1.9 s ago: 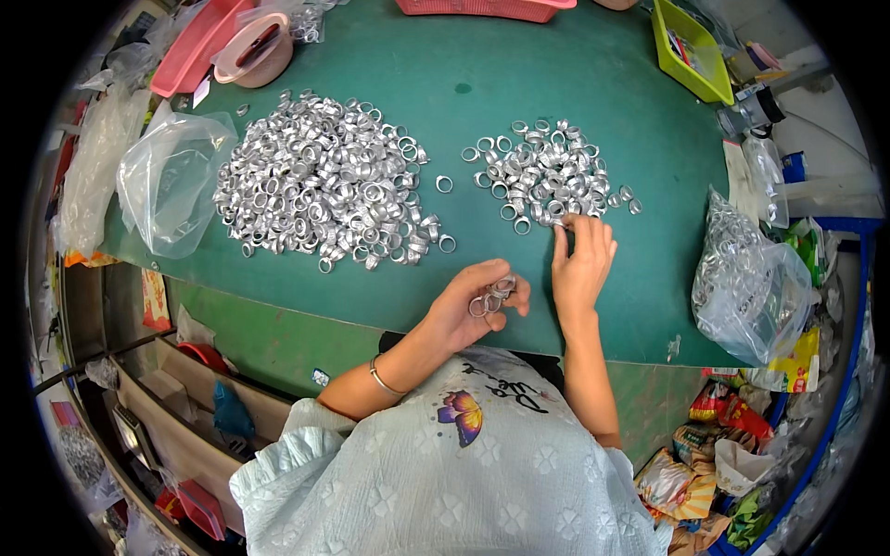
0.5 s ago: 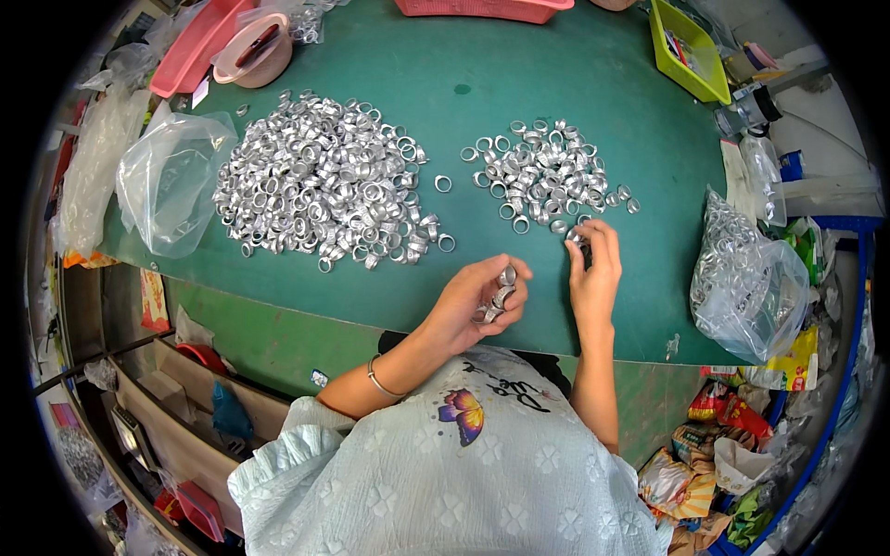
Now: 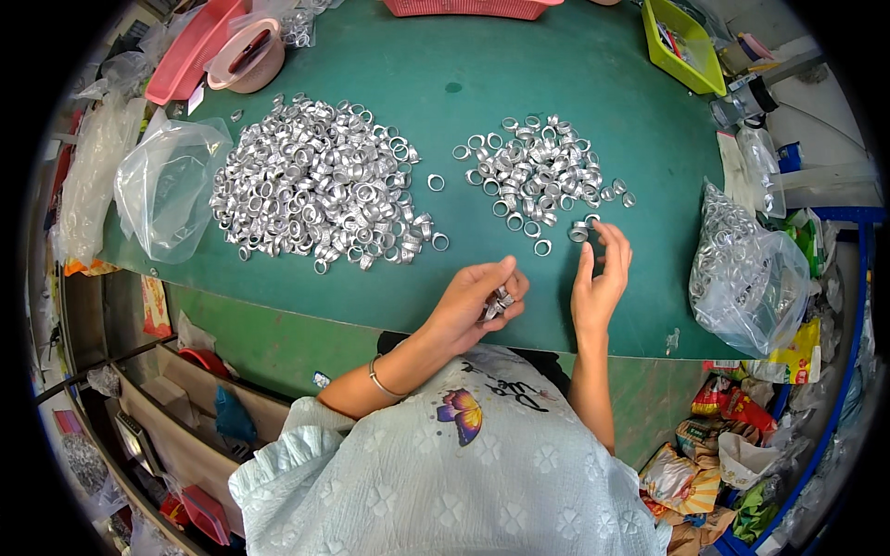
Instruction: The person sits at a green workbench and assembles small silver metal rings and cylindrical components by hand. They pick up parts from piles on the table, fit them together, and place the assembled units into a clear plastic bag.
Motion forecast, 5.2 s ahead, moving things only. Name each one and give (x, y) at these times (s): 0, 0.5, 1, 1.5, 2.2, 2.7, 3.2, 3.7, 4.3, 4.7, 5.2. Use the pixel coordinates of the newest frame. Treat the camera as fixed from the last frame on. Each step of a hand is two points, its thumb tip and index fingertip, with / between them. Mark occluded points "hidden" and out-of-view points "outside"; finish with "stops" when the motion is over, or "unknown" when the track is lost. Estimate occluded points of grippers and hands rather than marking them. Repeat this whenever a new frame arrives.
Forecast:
handful of silver rings: (496, 302) (494, 282) (507, 297) (493, 280) (494, 302) (498, 307) (509, 313) (429, 226) hidden hidden hidden
silver ring: (577, 234) (566, 267) (553, 284) (529, 282) (516, 272) (516, 269) (529, 283) hidden hidden hidden hidden
silver ring: (580, 225) (559, 258) (560, 273) (565, 277) (549, 283) (516, 292) hidden hidden hidden hidden hidden
left hand: (506, 261)/(518, 288) (528, 289)/(531, 267) (539, 299)/(543, 272) (526, 281)/(529, 271) (509, 275)/(529, 278) (510, 269)/(526, 269) (528, 280)/(536, 286) (460, 218)/(453, 213) (476, 258)/(472, 234) (448, 322)/(443, 299) outside
right hand: (589, 244)/(595, 227) (566, 264)/(561, 252) (548, 290)/(563, 275) (564, 289)/(567, 284) (561, 292)/(552, 278) (526, 308)/(527, 296) (531, 296)/(534, 268) (557, 283)/(554, 264) (520, 276)/(516, 260) (458, 291)/(438, 291) (437, 287)/(425, 276)

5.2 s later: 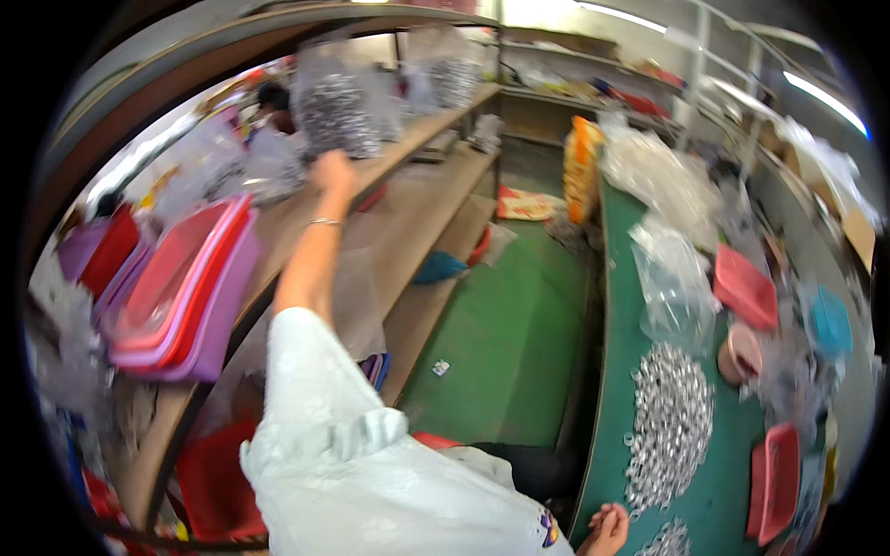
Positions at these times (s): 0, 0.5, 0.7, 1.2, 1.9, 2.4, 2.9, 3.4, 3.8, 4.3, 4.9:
small pile of silver rings: (667, 542) (667, 542) (663, 555) outside outside stops
left hand: (340, 159)/(337, 164) (416, 150)/(413, 135) (624, 383)/(644, 366) outside/(666, 544) outside outside outside outside outside outside outside
right hand: (610, 513)/(612, 504) outside outside outside/(670, 555) outside outside outside outside outside outside outside

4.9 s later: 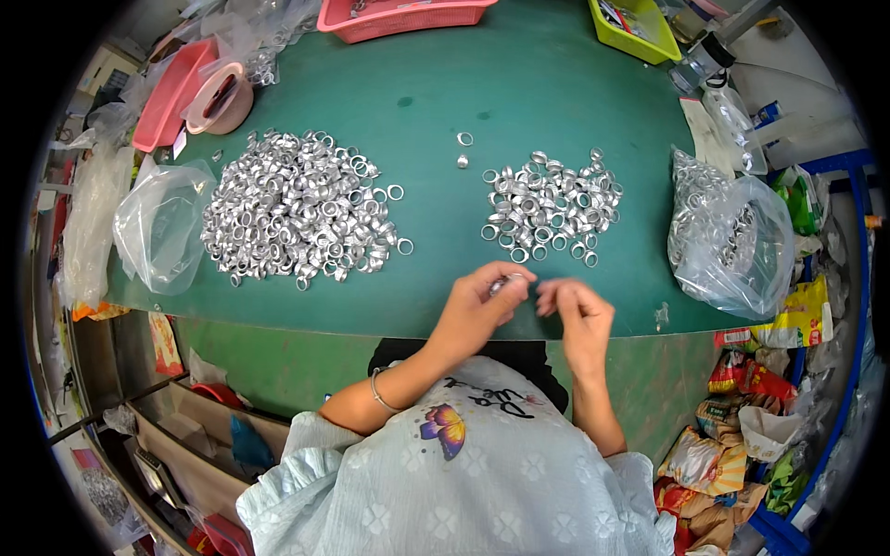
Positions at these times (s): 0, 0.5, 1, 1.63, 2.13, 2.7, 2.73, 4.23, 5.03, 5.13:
silver ring: (591, 259) (569, 271) (528, 280) hidden hidden hidden hidden hidden hidden hidden
handful of silver rings: (498, 285) (506, 287) hidden hidden hidden (495, 296) (494, 298) (493, 313) stops
silver ring: hidden hidden hidden hidden (560, 242) (539, 285) (535, 288) (519, 301) hidden hidden
silver ring: hidden hidden hidden hidden hidden hidden hidden (572, 293) (543, 316) (540, 317)
left hand: (526, 290)/(534, 277) (525, 294)/(535, 272) (525, 293)/(536, 283) (529, 282)/(542, 282) (518, 299)/(529, 303) (531, 297)/(533, 268) (532, 299)/(534, 270) (538, 319)/(543, 304) (536, 327)/(549, 305) (533, 326)/(543, 297)
right hand: (558, 287)/(543, 287) (566, 281)/(572, 259) (566, 285)/(568, 275) (535, 300)/(545, 275) (560, 250)/(569, 238) (540, 297)/(535, 276) (540, 298)/(533, 278) (589, 300)/(564, 277) (550, 318)/(546, 301) (543, 326)/(547, 299)

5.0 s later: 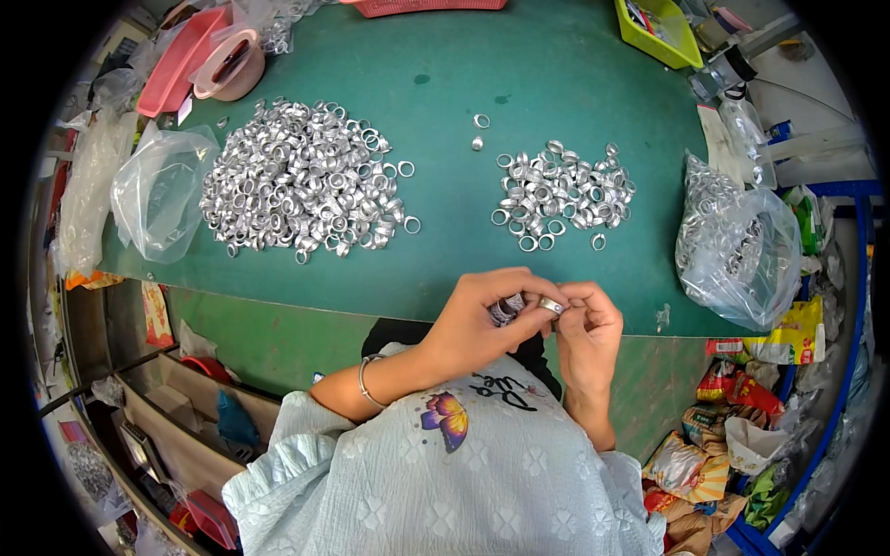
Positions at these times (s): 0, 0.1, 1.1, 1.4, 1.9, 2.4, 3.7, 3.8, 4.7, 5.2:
handful of silver rings: (506, 309) (504, 305) (487, 302) (484, 305) (496, 313) (503, 293) (491, 300) (491, 289) (499, 297) (488, 314)
silver ring: (545, 242) (545, 242) (545, 242) (559, 243) (548, 281) (550, 294) hidden hidden hidden hidden
silver ring: hidden hidden hidden (568, 231) (563, 227) (563, 227) (565, 251) (564, 258) (537, 281) (515, 289)
left hand: (545, 317)/(559, 295) (542, 315)/(554, 286) (507, 261)/(527, 272) (507, 267)/(523, 274) (533, 278)/(555, 285) (543, 302)/(542, 293) (515, 265)/(527, 263) (520, 269)/(530, 261) (531, 287)/(550, 273) (506, 279)/(535, 274)
right hand: (559, 309)/(555, 291) (552, 316)/(557, 289) (548, 254)/(557, 225) (551, 254)/(561, 236) (543, 297)/(559, 264) (543, 312)/(555, 280) (574, 258)/(567, 229) (575, 269)/(563, 239) (546, 301)/(572, 267) (527, 253)/(541, 225)

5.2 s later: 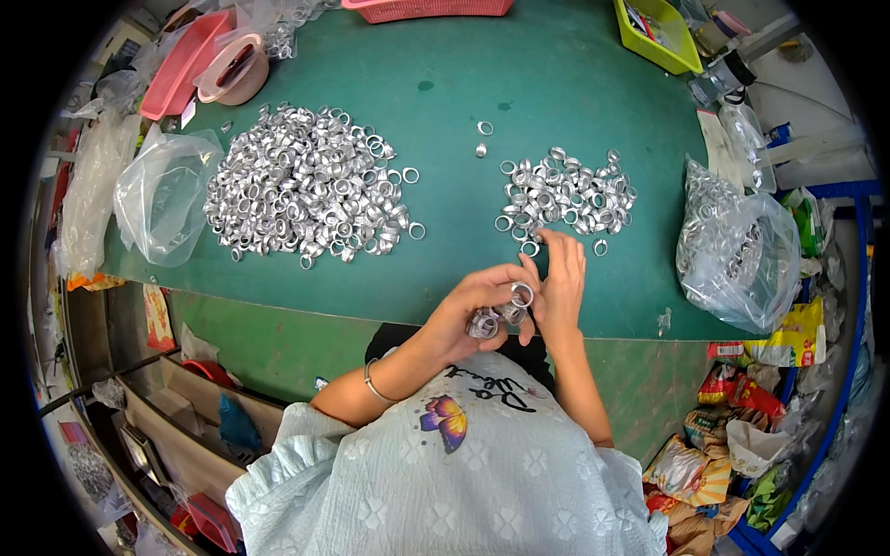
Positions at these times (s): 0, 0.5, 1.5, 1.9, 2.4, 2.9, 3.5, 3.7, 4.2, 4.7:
handful of silver rings: (494, 318) (492, 295) (500, 279) (490, 289) (503, 282) (507, 286) hidden hidden hidden hidden
silver ring: (530, 249) (557, 254) (527, 275) hidden hidden hidden hidden hidden hidden hidden
silver ring: hidden (547, 231) (547, 231) (554, 251) (539, 276) (534, 278) hidden hidden hidden hidden
silver ring: (484, 128) (484, 128) (484, 128) (484, 128) (484, 128) (484, 128) (484, 128) (484, 128) (484, 125) (482, 161)
silver ring: (481, 150) (481, 150) (481, 150) (481, 150) (481, 150) (481, 150) (481, 150) (481, 150) (482, 162) (484, 175)
left hand: (511, 284)/(539, 280) (512, 269)/(524, 273) (526, 291)/(526, 272) (512, 272)/(521, 256) (531, 291)/(535, 268) (536, 297)/(534, 266) (402, 198)/(406, 181) (399, 202)/(408, 180) (417, 211)/(420, 188) (428, 201)/(428, 175)
right hand: (531, 259)/(544, 231) (554, 266)/(569, 240) (553, 250)/(562, 228) (551, 264)/(557, 250) (538, 284)/(548, 263) (549, 276)/(535, 272) (586, 222)/(614, 194) (567, 212)/(593, 178) (476, 156)/(477, 129) (502, 182)/(490, 171)

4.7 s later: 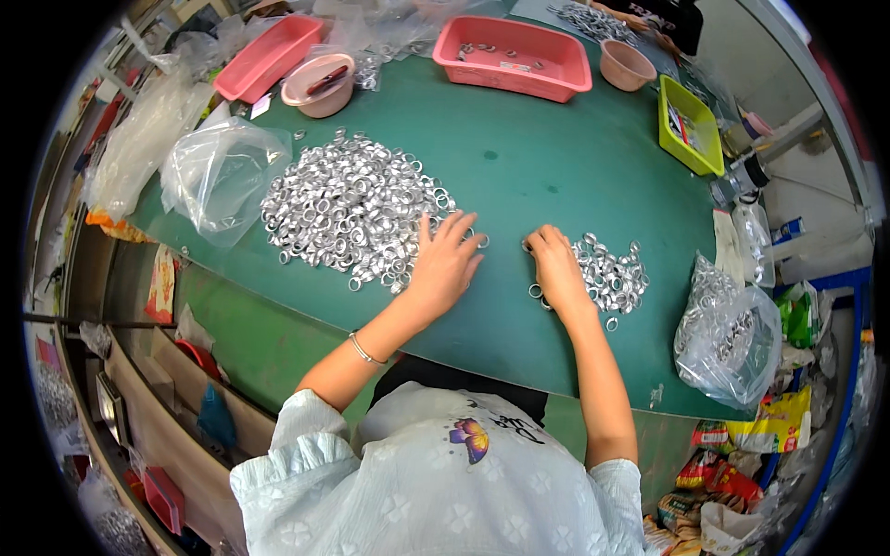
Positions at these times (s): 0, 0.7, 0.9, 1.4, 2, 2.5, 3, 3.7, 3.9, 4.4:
silver ring: (531, 236) (523, 304) (522, 314) (524, 319) hidden hidden hidden hidden hidden hidden
silver ring: (527, 246) (527, 245) (527, 245) (527, 245) (522, 260) (523, 305) (515, 299) hidden hidden hidden
handful of silver rings: hidden hidden hidden hidden (481, 299) (495, 310) (504, 321) (500, 332) (499, 335) (497, 341)
silver ring: hidden hidden hidden hidden hidden hidden hidden (563, 289) (543, 312) (511, 322)
left hand: (476, 258)/(481, 237) (521, 315)/(526, 298) (515, 316)/(522, 309) (518, 325)/(528, 308) (496, 305)/(500, 289) (522, 324)/(529, 295) (501, 295)/(541, 305) (517, 320)/(529, 311) (526, 325)/(534, 310) (509, 307)/(520, 325)
right hand: (539, 255)/(531, 244) (533, 315)/(531, 299) (517, 330)/(533, 305) (538, 326)/(527, 318) (526, 271)/(525, 257) (539, 312)/(522, 305) (551, 295)/(561, 277) (560, 297)/(571, 287) (545, 322)/(557, 303) (574, 295)/(575, 282)

